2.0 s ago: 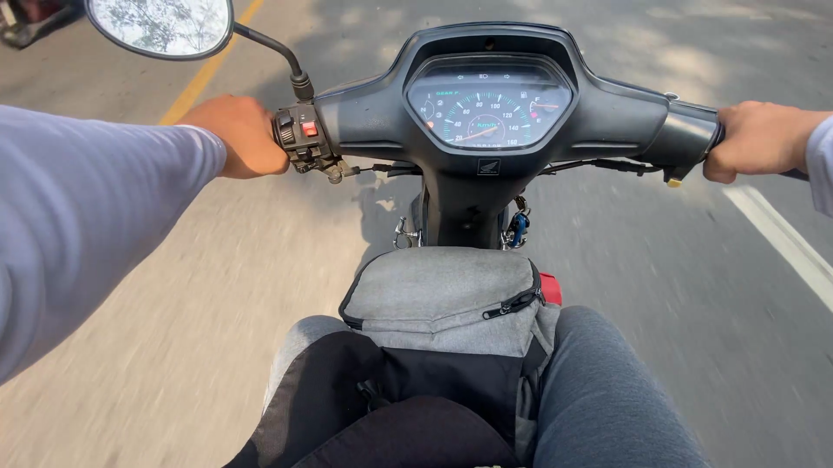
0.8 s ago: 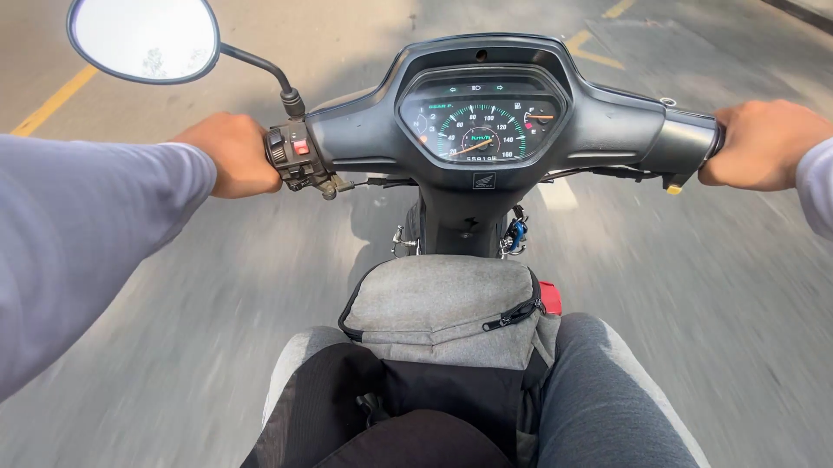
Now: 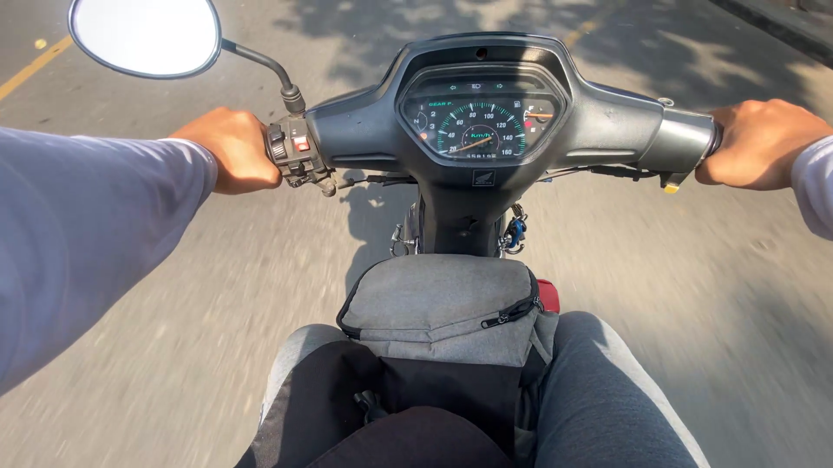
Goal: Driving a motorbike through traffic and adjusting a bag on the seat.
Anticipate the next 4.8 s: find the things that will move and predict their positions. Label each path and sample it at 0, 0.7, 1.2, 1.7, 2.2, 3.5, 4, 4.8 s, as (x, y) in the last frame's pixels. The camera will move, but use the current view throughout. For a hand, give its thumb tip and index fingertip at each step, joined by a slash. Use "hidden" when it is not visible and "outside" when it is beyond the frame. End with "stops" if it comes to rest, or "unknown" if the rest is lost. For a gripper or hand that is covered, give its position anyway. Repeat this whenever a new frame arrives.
black Honda motorbike: (483, 178) (486, 177) (495, 184) (510, 180) (521, 180) (513, 185) (513, 200) (510, 240)
grey and black roll-top backpack: (427, 364) (427, 364) (427, 364) (427, 364) (427, 364) (427, 364) (427, 364) (443, 372)
left hand: (258, 176)/(250, 177) (264, 176)/(250, 171) (268, 173)/(251, 169) (274, 175)/(257, 173) (275, 177)/(259, 174) (289, 189)/(276, 196) (297, 187)/(265, 168) (409, 319)/(397, 314)
right hand: (715, 179)/(713, 153) (714, 185)/(718, 162) (721, 189)/(725, 169) (728, 184)/(730, 164) (733, 179)/(730, 160) (748, 171)/(749, 153) (737, 174)/(742, 153) (564, 313)/(572, 314)

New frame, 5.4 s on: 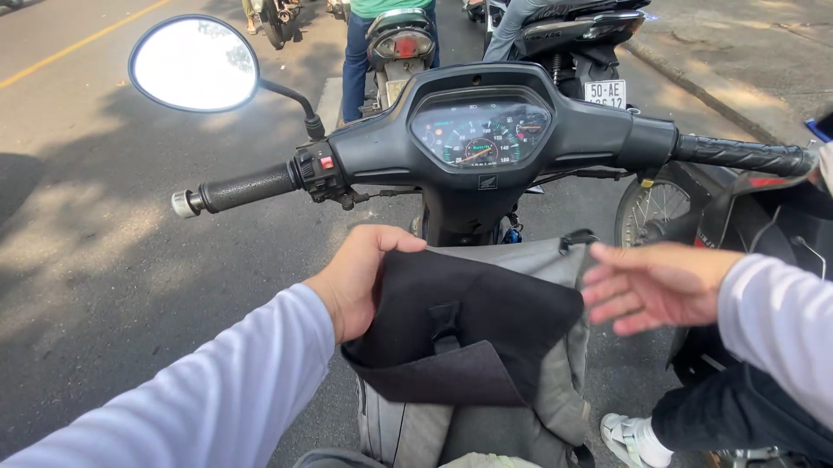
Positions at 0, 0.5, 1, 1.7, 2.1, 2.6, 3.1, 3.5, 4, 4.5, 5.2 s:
grey and black roll-top backpack: (469, 354) (491, 344) (491, 314) (479, 358) (482, 348) stops
left hand: (414, 250)/(429, 264) (418, 252)/(439, 265) (397, 169)/(384, 186) (429, 286)/(401, 260) (392, 248)/(379, 220) (285, 214)/(274, 198) (286, 217)/(288, 205) (295, 211)/(281, 206) (282, 207)/(273, 216) (282, 204)/(276, 203) (283, 203)/(273, 204)
right hand: (599, 249)/(589, 281) (598, 238)/(575, 258) (623, 218)/(592, 194) (588, 282)/(602, 315) (638, 241)/(655, 267) (694, 172)/(649, 137) (687, 173)/(683, 158) (675, 166)/(689, 160) (676, 169)/(684, 152) stops

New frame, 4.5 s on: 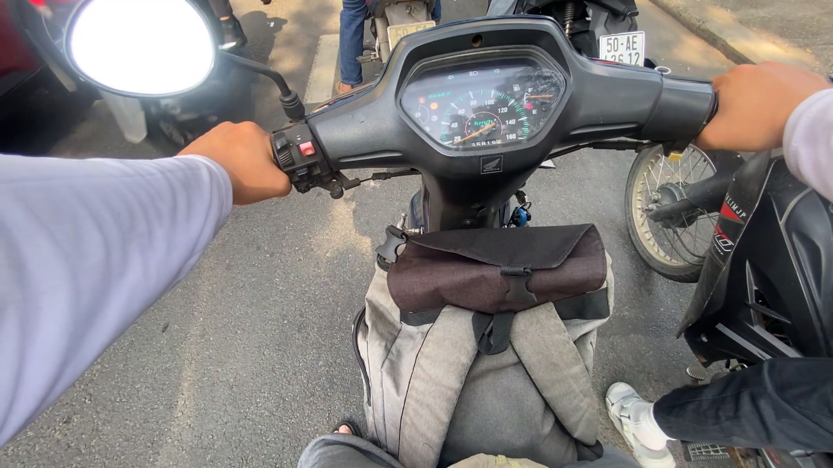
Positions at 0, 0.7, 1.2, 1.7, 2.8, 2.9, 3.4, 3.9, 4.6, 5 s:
right hand: (713, 146)/(726, 126) (710, 146)/(719, 124) (710, 145)/(717, 120) (710, 144)/(717, 122) (711, 131)/(705, 117) (709, 132)/(707, 116) (709, 133)/(718, 112) (716, 137)/(725, 117) (705, 151)/(705, 118) (710, 129)/(709, 107)

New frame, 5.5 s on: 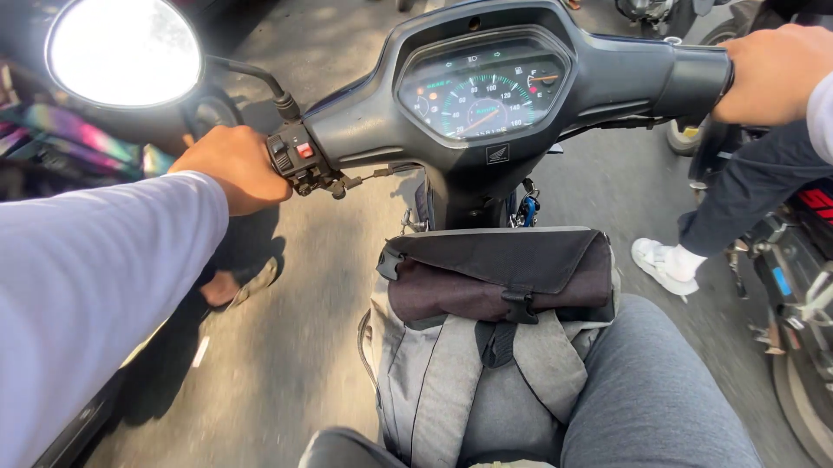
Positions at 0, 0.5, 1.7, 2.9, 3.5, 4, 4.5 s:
black Honda motorbike: (497, 155) (480, 158) (477, 154) (465, 158) (476, 148) (479, 153) (477, 166)
left hand: (269, 193)/(259, 180) (248, 186)/(242, 179) (255, 188)/(244, 179) (246, 183)/(237, 174) (264, 187)/(248, 182) (262, 190)/(249, 182) (255, 193)/(244, 183)
right hand: (727, 114)/(727, 85) (712, 137)/(715, 105) (718, 134)/(733, 104) (716, 129)/(733, 95) (713, 111)/(729, 82) (714, 129)/(736, 126) (705, 133)/(734, 100)

